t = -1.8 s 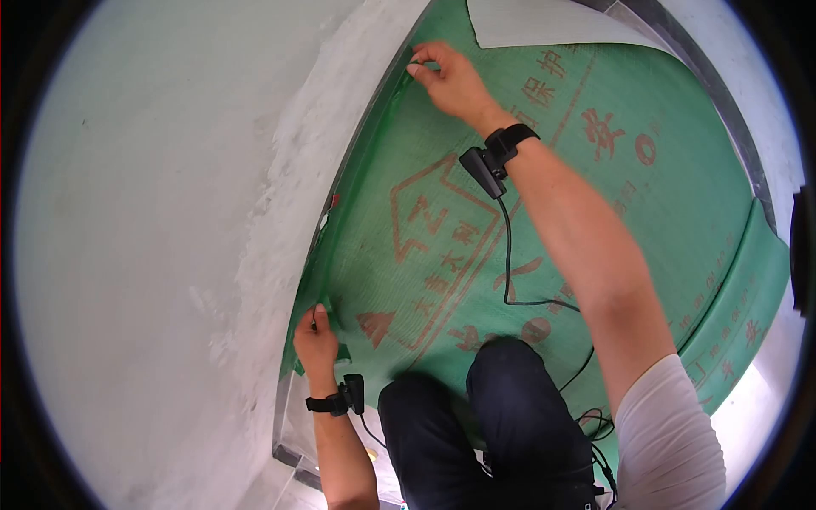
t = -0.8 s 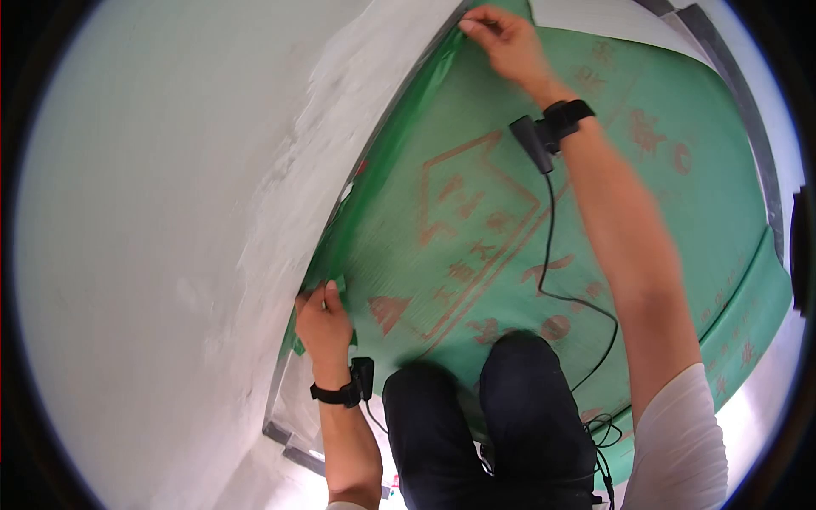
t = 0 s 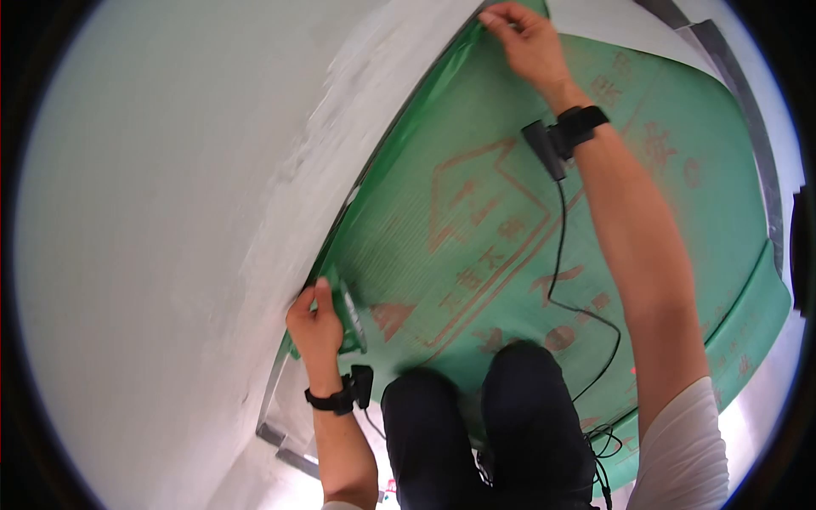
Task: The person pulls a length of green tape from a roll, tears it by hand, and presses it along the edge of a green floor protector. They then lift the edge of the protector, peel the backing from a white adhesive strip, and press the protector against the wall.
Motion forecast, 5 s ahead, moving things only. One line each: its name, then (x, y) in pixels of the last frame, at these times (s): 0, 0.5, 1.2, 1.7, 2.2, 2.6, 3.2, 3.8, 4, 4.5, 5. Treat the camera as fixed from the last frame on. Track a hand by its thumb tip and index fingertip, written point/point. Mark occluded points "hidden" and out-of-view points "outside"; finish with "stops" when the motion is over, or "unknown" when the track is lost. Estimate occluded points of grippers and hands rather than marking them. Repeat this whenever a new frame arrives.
strip of green tape: (386, 147) (396, 134) (395, 134) (395, 135) (395, 135) (391, 136) (392, 135) (393, 133) (390, 130) (387, 133) (396, 143)
right hand: (479, 21)/(483, 16) (488, 10)/(489, 8) (489, 7)/(492, 8) (491, 4)/(492, 5) (490, 3)/(493, 6) (489, 5)/(493, 7) (494, 3)/(514, 4) (488, 17)/(493, 5) (464, 43)/(492, 3) (445, 57)/(496, 0) (446, 59)/(494, 1)

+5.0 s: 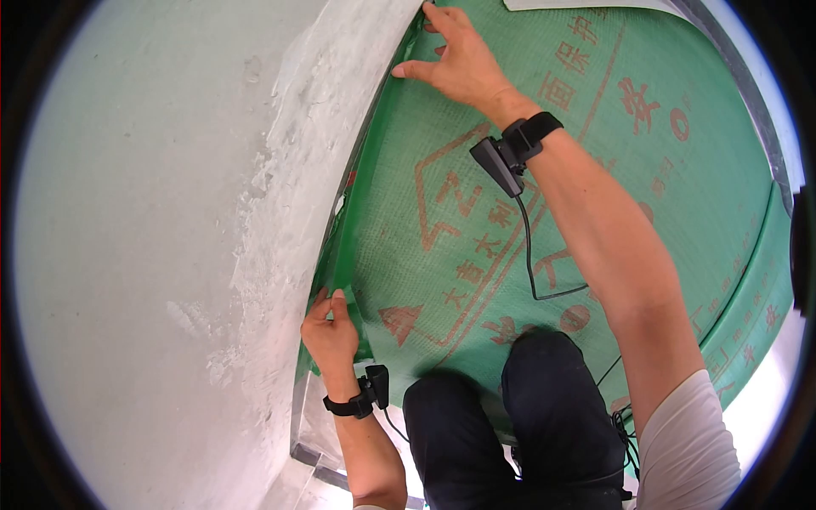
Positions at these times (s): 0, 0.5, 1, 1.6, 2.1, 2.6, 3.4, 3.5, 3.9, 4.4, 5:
strip of green tape: (367, 153) (362, 149) (354, 154) (353, 166) (352, 168) (345, 177) (348, 180) (347, 181) (344, 184) stops
left hand: (338, 294)/(340, 300) (329, 289)/(334, 302) (326, 288)/(331, 303) (324, 290)/(331, 305) (323, 289)/(332, 309) (322, 291)/(331, 306) (322, 291)/(331, 311) stops

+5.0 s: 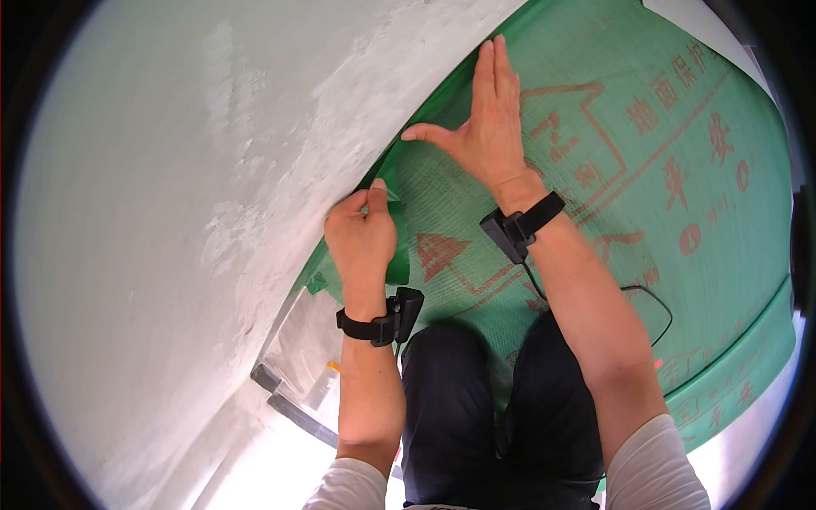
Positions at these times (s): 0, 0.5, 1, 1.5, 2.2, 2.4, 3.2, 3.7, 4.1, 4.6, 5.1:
green tape roll: (398, 244) (397, 245) (397, 247) (399, 246) (398, 247) (398, 249) (397, 249) (400, 245) (411, 250) (410, 251) (438, 327)
strip of green tape: (459, 74) (461, 73) (456, 78) (454, 79) (450, 83) (465, 72) (474, 67) (478, 62) stops
left hand: (376, 184)/(377, 214) (376, 185)/(377, 212) (375, 184)/(380, 206) (374, 184)/(379, 206) (374, 182)/(379, 204) (374, 184)/(381, 202) (373, 193)/(379, 192) (372, 192)/(383, 194) (384, 194)/(393, 215) (385, 195)/(393, 201) (420, 271)/(427, 274)
right hand: (409, 136)/(486, 45) (402, 136)/(486, 47) (389, 151)/(476, 53) unknown

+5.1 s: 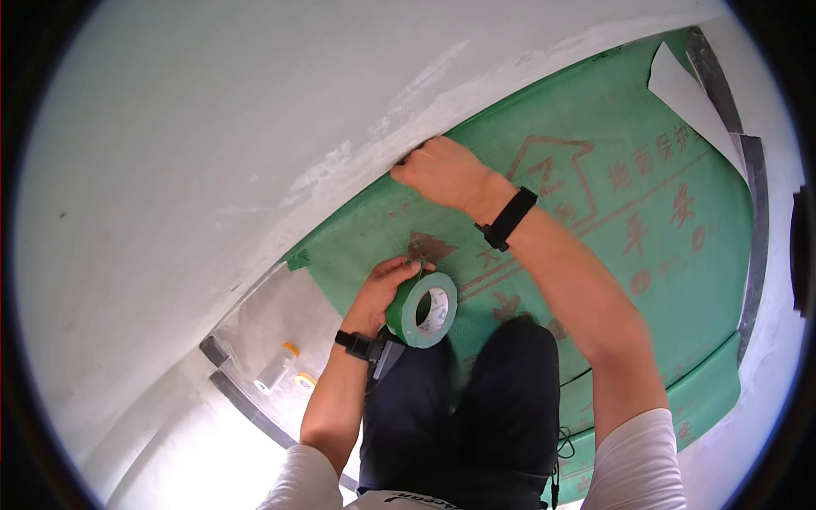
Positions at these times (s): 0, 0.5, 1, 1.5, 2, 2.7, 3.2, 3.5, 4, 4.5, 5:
green tape roll: (423, 309) (417, 318) (390, 333) (341, 339) (349, 332) (384, 303) stops
strip of green tape: (505, 103) (500, 104) (466, 115) (466, 115) (466, 115) (457, 109) (445, 121) (443, 125) (447, 130) stops
left hand: (414, 259)/(419, 263) (414, 279)/(417, 287) (373, 298)/(378, 303) (318, 306)/(325, 310) (328, 303)/(333, 296) (378, 291)/(353, 263) (379, 279)/(358, 251) (372, 273)/(357, 255) (374, 244)/(361, 226) (396, 198)/(400, 171) (397, 196)/(399, 170)
right hand: (414, 176)/(413, 173) (414, 184)/(418, 183) (388, 253)/(387, 247) (394, 190)/(424, 161) (407, 181)/(416, 177) (405, 182)/(410, 182) (395, 179)/(402, 184) (397, 179)/(402, 184) (402, 179)/(405, 181) (418, 182)/(421, 176) (416, 187)/(423, 180)

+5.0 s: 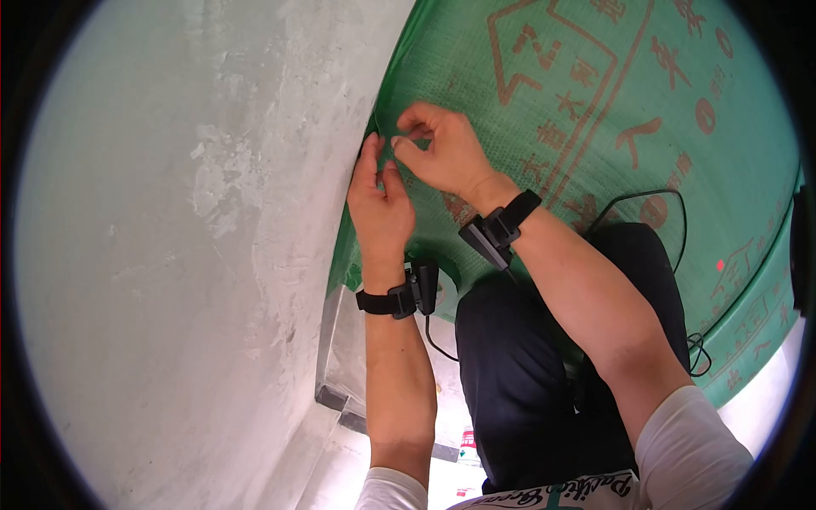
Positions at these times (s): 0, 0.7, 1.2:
right hand: (398, 141)/(405, 130) (395, 121)/(404, 122) (400, 130)/(401, 129)

